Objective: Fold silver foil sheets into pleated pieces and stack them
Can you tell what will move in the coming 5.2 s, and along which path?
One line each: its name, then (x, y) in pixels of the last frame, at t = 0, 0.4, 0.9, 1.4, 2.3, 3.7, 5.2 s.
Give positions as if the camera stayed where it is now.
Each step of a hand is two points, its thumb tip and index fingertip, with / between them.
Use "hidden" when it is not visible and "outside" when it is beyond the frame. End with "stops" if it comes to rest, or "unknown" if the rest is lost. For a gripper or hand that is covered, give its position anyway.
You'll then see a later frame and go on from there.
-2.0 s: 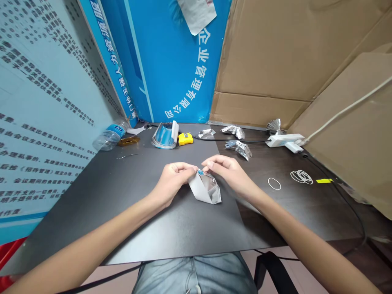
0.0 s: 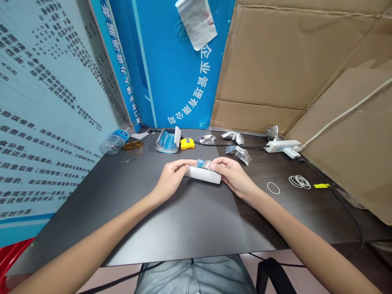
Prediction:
silver foil sheet: (204, 172) (205, 172) (201, 178) (202, 185) (196, 185) (199, 194) (200, 193)
left hand: (190, 167)/(198, 164) (188, 164)/(196, 161) (199, 170)/(195, 165) (196, 176)/(195, 175) (216, 225)/(206, 201) (211, 251)/(216, 200) (205, 213)/(214, 197)
right hand: (211, 166)/(213, 166) (212, 167)/(213, 166) (208, 172)/(213, 170) (207, 180)/(208, 179) (208, 185)/(202, 180) (200, 177)/(197, 177) (223, 218)/(212, 211)

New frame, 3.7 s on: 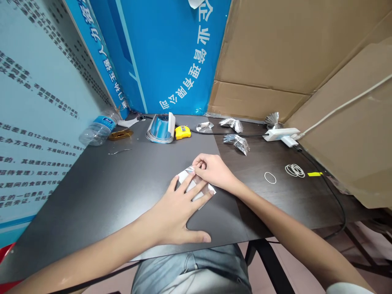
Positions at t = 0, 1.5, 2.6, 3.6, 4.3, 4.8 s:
left hand: (209, 244)/(213, 193) (203, 206)/(212, 189) (202, 206)/(214, 188) (207, 195)/(207, 196) (211, 194)/(206, 193) (210, 194)/(206, 192)
right hand: (196, 169)/(194, 169) (221, 210)/(209, 204) (218, 185)/(209, 179) (231, 200)/(216, 201) (222, 187)/(209, 189) (219, 185)/(206, 182)

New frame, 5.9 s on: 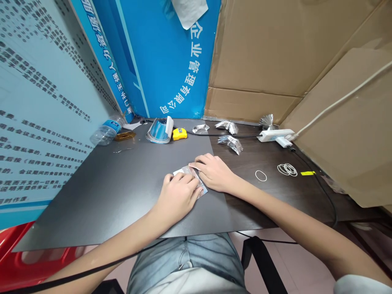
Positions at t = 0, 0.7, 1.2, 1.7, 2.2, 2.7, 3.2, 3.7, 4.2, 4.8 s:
silver foil sheet: (193, 179) (191, 178) (194, 178) (192, 181) (192, 181) (192, 184) (195, 186) (196, 183) (194, 187) (192, 154)
left hand: (199, 188)/(196, 188) (190, 169)/(185, 155) (190, 160)/(189, 164) (190, 162)/(189, 166) (190, 163)/(190, 165) (189, 164)/(190, 167) (190, 166)/(189, 168) (189, 166)/(193, 165) (189, 165)/(193, 167) (189, 152)/(193, 152)
right hand: (199, 169)/(190, 166) (193, 161)/(195, 160) (194, 163)/(193, 162) (195, 166)/(188, 165) (196, 165)/(190, 166) (194, 171)/(187, 171) (190, 168)/(192, 170) (193, 166)/(193, 169) (190, 169)/(193, 170) (198, 144)/(202, 147)

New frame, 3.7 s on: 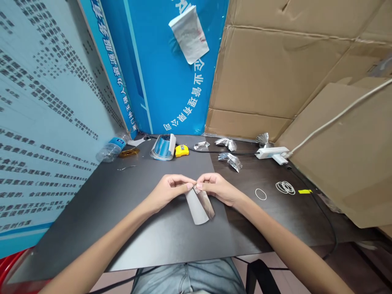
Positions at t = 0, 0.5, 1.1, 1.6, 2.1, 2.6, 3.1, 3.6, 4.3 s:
silver foil sheet: (200, 204) (198, 208) (195, 173) (199, 164) (197, 169) (192, 164) (192, 164) (194, 163) (191, 158)
left hand: (193, 187)/(197, 185) (193, 186)/(196, 187) (193, 173)/(195, 171) (202, 170)/(198, 174) (198, 177)/(194, 182) (193, 172)/(190, 174) (193, 173)/(191, 174) (196, 173)/(193, 175) (194, 171)/(194, 169)
right hand: (197, 187)/(197, 189) (195, 190)/(196, 190) (201, 164)/(204, 166) (207, 159)/(209, 159) (205, 163)/(206, 164) (209, 164)/(210, 157) (195, 177)/(193, 177) (193, 173)/(197, 174) (197, 169)/(203, 167)

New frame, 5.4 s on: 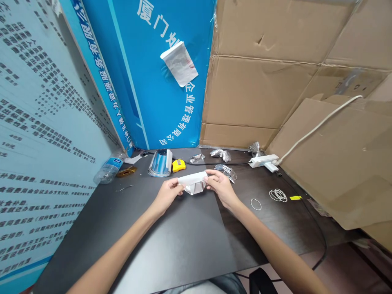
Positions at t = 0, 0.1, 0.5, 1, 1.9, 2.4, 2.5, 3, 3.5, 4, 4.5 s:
silver foil sheet: (194, 183) (192, 184) (194, 185) (190, 197) (197, 197) (192, 204) (192, 204) (191, 201) (193, 205) (197, 205) (196, 208)
left hand: (187, 185)/(189, 184) (185, 184)/(187, 184) (184, 182)/(188, 179) (182, 175)/(197, 185) (197, 191)/(201, 197) (197, 190)/(195, 188) (197, 190)/(195, 189) (194, 188)/(192, 186) (195, 189)/(192, 192) (196, 190)/(197, 190) (195, 190)/(195, 194)
right hand: (204, 178)/(205, 172) (203, 180)/(203, 175) (203, 181)/(205, 178) (200, 185)/(199, 188) (198, 184)/(196, 186) (196, 187)/(196, 189) (197, 187)/(195, 189) (201, 183)/(195, 186) (195, 189)/(196, 190) (197, 188)/(198, 191) (196, 190)/(197, 192)

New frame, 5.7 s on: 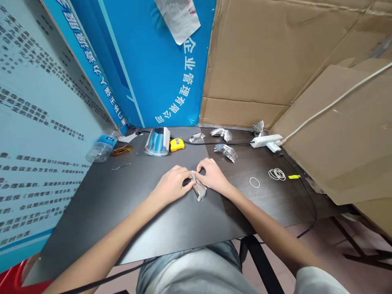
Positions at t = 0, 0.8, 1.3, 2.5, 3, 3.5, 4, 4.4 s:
silver foil sheet: (198, 186) (198, 187) (198, 189) (201, 171) (199, 173) (198, 164) (199, 163) (198, 161)
left hand: (193, 181)/(192, 182) (197, 197)/(195, 179) (196, 200)/(196, 180) (194, 175)/(191, 186) (198, 165)/(194, 163) (194, 172)/(192, 174) (195, 176)/(194, 174) (195, 176)/(195, 174)
right hand: (194, 172)/(199, 173) (193, 173)/(199, 174) (195, 172)/(194, 175) (206, 156)/(207, 157) (198, 162)/(194, 153) (204, 171)/(199, 174) (201, 178)/(194, 178) (197, 177)/(195, 177)

